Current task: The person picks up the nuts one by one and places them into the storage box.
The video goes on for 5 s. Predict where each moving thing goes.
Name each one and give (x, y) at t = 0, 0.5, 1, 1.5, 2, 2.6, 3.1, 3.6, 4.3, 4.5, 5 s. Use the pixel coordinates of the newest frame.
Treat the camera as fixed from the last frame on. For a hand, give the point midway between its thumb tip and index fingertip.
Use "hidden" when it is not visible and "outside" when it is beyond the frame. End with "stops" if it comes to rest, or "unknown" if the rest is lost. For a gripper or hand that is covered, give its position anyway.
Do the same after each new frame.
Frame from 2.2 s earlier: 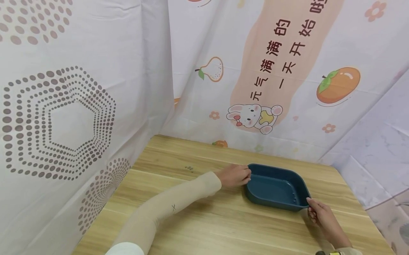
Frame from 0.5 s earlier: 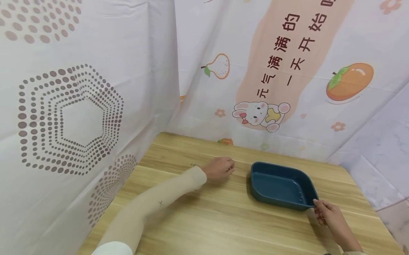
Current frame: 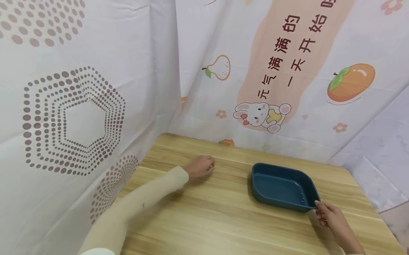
left hand: (212, 169) (196, 169) (190, 169) (190, 168) (190, 167) (188, 167) (188, 166) (189, 166) (190, 163) (192, 164) (196, 164)

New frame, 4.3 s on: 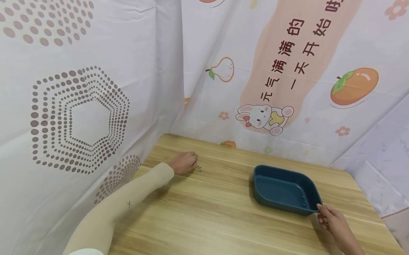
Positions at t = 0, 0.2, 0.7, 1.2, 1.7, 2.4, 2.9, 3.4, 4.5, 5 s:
small metal nut: hidden hidden hidden hidden hidden (214, 166) (219, 165) (222, 166) (233, 169) (239, 170)
left hand: (192, 164) (194, 164) (198, 165) (202, 165) (205, 165) (212, 166) (216, 166) (219, 167) (231, 171) (237, 172)

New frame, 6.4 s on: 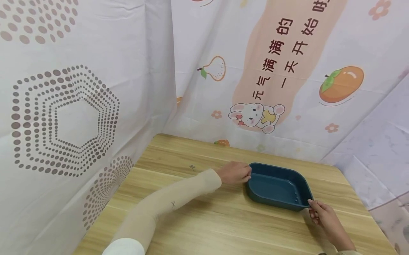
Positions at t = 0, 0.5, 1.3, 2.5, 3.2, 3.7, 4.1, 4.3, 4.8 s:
left hand: (248, 179) (250, 181) (250, 181) (218, 173) (196, 171) (189, 172) stops

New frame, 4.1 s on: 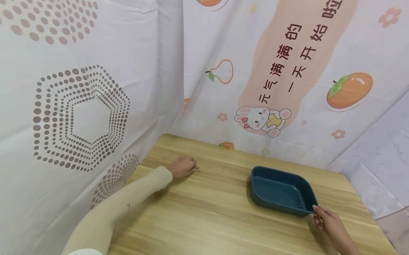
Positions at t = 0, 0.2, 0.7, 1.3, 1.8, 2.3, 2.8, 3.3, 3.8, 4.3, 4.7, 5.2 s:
left hand: (192, 171) (192, 171) (192, 170) (191, 169) (192, 169) (191, 169) (192, 167) (195, 167) (198, 165) (202, 164) (204, 164) (208, 165)

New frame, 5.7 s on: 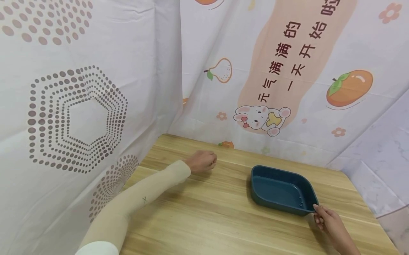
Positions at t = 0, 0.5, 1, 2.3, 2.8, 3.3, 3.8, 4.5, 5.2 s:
small metal nut: (215, 164) (218, 164) (222, 164) (237, 166) (243, 168) (250, 170) hidden hidden hidden
left hand: (213, 165) (216, 165) (221, 165) (234, 168) (240, 169) (247, 171) (253, 177) (257, 181) (256, 181)

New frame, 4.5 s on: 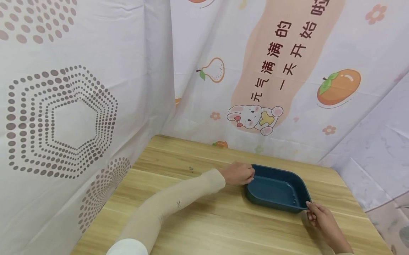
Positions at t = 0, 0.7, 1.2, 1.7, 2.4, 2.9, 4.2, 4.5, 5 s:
left hand: (251, 181) (250, 180) (250, 180) (239, 176) (205, 170) (189, 169) (187, 172) stops

